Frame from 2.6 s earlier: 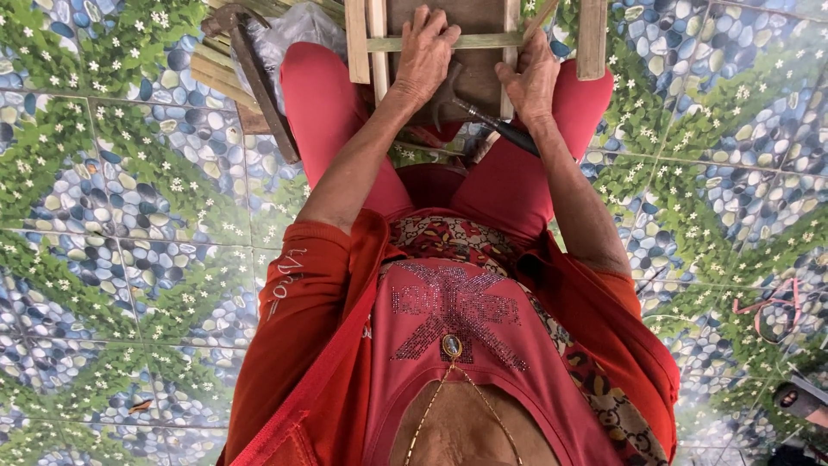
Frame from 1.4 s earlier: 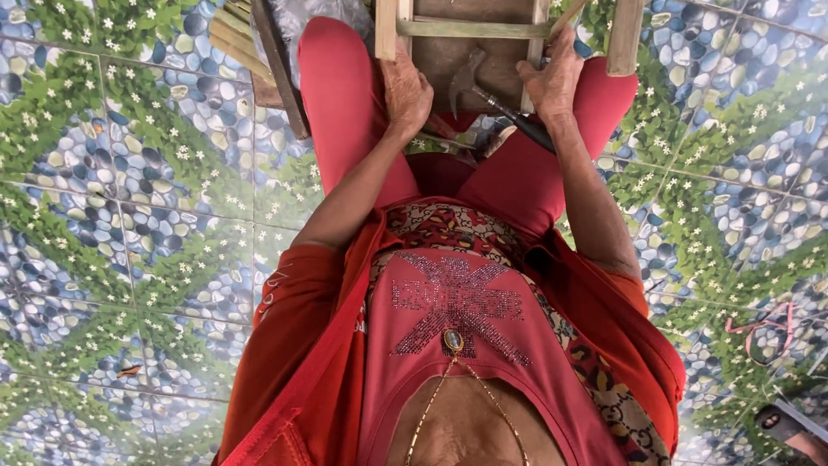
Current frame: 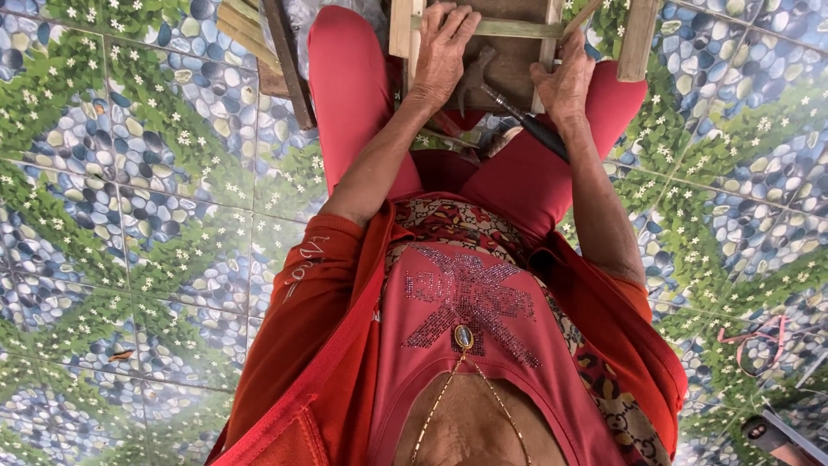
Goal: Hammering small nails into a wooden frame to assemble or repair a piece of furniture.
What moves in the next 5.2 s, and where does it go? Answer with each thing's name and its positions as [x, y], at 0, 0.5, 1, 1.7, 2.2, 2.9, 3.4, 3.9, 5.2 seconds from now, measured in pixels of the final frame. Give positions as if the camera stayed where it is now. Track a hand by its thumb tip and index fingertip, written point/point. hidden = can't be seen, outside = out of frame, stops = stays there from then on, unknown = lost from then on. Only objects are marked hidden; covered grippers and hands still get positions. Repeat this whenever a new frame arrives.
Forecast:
left hand: [461, 34]/[478, 13] [468, 37]/[482, 10] [475, 34]/[484, 16] [472, 28]/[483, 14] [465, 28]/[476, 17] [473, 28]/[475, 20] [471, 32]/[478, 21] [476, 31]/[481, 19] [496, 33]/[492, 18]

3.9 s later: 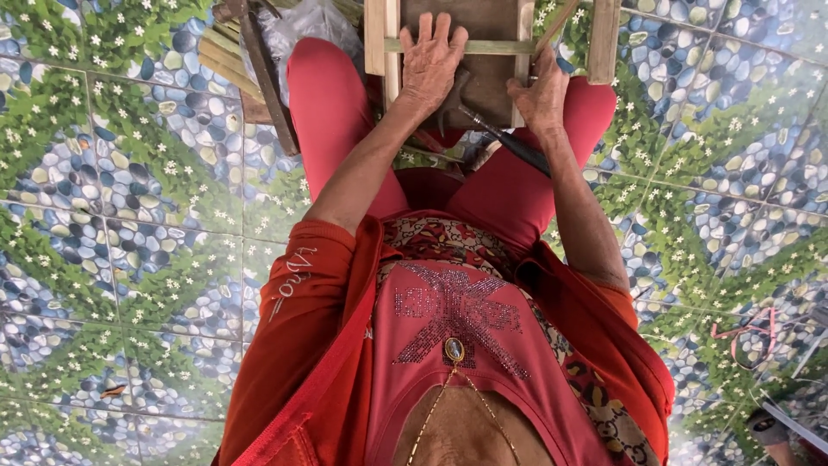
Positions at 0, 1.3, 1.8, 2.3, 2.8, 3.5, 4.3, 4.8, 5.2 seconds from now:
left hand: [451, 47]/[454, 35] [469, 47]/[464, 34] [465, 49]/[462, 40] [463, 48]/[459, 31] [459, 42]/[458, 33] [452, 42]/[463, 29] [458, 40]/[463, 35] [461, 39]/[462, 38] [465, 46]/[465, 36]
right hand: [516, 79]/[531, 53] [515, 80]/[529, 54] [516, 77]/[530, 57] [516, 79]/[532, 57] [516, 80]/[530, 56] [515, 74]/[521, 54] [522, 45]/[527, 44] [526, 47]/[525, 42] [530, 47]/[531, 40]

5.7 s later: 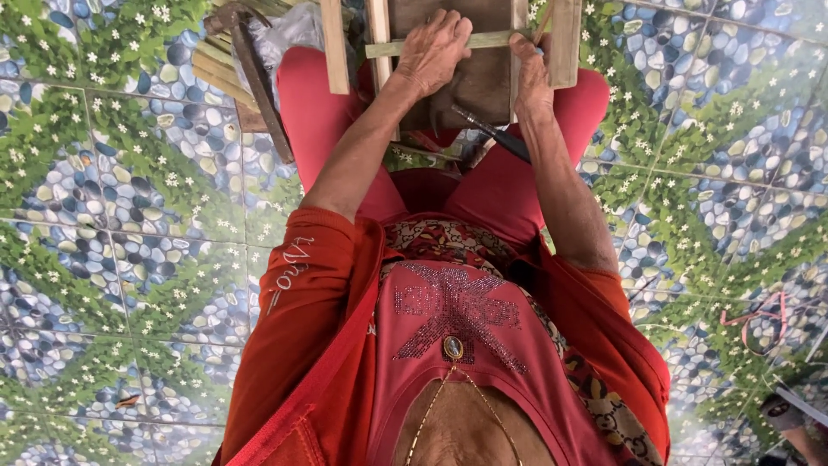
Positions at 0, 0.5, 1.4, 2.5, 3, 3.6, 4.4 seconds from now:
wooden stool frame: [450, 43] [456, 42] [461, 61] [468, 80] [465, 73] [462, 71] [459, 73]
green bamboo slat: [448, 44] [449, 45] [461, 63] [480, 77] [480, 70] [479, 71] [471, 75]
left hand: [464, 44]/[456, 34] [482, 51]/[458, 36] [495, 69]/[468, 61] [498, 84]/[487, 99] [501, 68]/[477, 98] [498, 70]/[469, 98] [495, 71]/[466, 100]
right hand: [521, 42]/[528, 32] [518, 45]/[521, 46] [545, 84]/[539, 62] [562, 65]/[549, 65] [566, 48]/[562, 53] [563, 47]/[556, 53] [558, 54]/[544, 43]

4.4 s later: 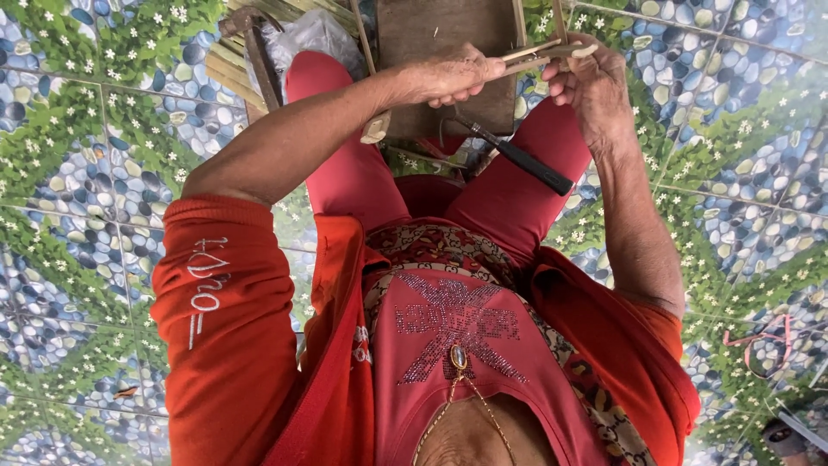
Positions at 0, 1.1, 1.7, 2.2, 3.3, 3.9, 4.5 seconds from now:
wooden stool frame: [466, 65] [462, 67] [455, 66] [467, 87] [466, 88] [473, 82] [469, 81]
green bamboo slat: [479, 67] [473, 68] [471, 72] [491, 96] [493, 120] [497, 108] [493, 103]
claw hammer with black handle: [502, 146] [502, 146] [502, 146] [502, 146] [502, 146] [502, 146] [517, 124]
left hand: [505, 64]/[473, 94] [498, 67]/[476, 91] [495, 71]/[476, 93] [505, 104]/[504, 108] [521, 128]/[489, 147] [531, 113]/[498, 134] [525, 113]/[497, 131]
right hand: [573, 48]/[559, 35] [558, 44]/[542, 41] [554, 53]/[542, 43] [590, 82]/[566, 64] [576, 101]/[557, 90] [575, 121]/[571, 113] [541, 164]/[564, 154]

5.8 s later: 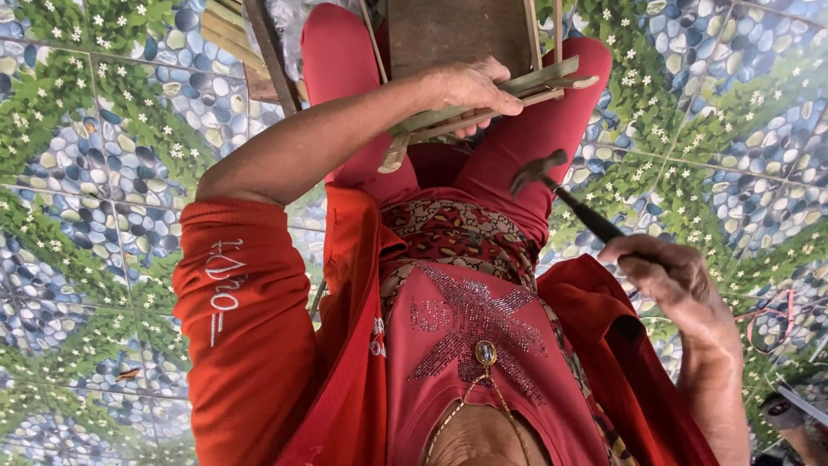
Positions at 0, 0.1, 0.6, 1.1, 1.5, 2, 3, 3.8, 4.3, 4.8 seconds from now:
wooden stool frame: [474, 84] [474, 84] [467, 96] [467, 96] [467, 96] [467, 96] [449, 96] stops
green bamboo slat: [485, 97] [486, 96] [472, 77] [335, 36] [248, 9] hidden hidden hidden hidden hidden
claw hammer with black handle: [585, 215] [590, 211] [588, 202] [574, 200] [572, 205] [616, 201] [738, 194] [702, 187] [676, 189] [667, 189]
left hand: [519, 111]/[504, 109] [516, 112]/[501, 110] [492, 78]/[492, 86] [326, 27]/[327, 30] [244, 24]/[241, 6] outside/[323, 8] [505, 117]/[542, 84] [509, 118]/[545, 103] [511, 119]/[551, 95] [515, 126]/[534, 106]
right hand: [633, 278]/[607, 260] [636, 264]/[606, 255] [636, 244]/[611, 232] [640, 233]/[614, 222] [637, 228]/[614, 222] [601, 252]/[590, 226] [679, 150]/[659, 166] [663, 164]/[653, 192] [655, 172]/[645, 199] [660, 168]/[649, 199]

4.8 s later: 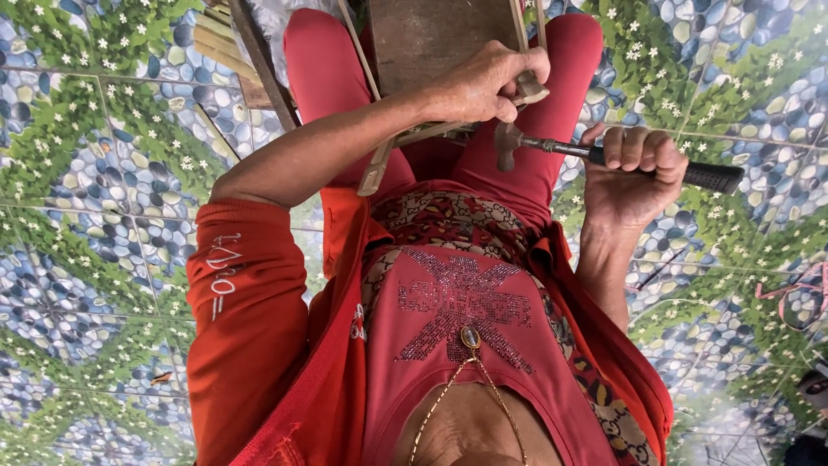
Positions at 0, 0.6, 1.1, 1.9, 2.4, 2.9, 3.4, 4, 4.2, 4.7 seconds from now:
claw hammer with black handle: [611, 157] [613, 160] [618, 153] [621, 158] [608, 159] [610, 158] [612, 155] [633, 151] [664, 152] [615, 171]
right hand: [664, 141]/[656, 174] [668, 146]/[658, 177] [687, 129]/[672, 163] [689, 141]/[673, 174] [675, 139]/[661, 171] [679, 136]/[665, 166] [679, 132]/[665, 163] [720, 131]/[704, 153] [758, 144]/[738, 168] [658, 163]/[648, 191]

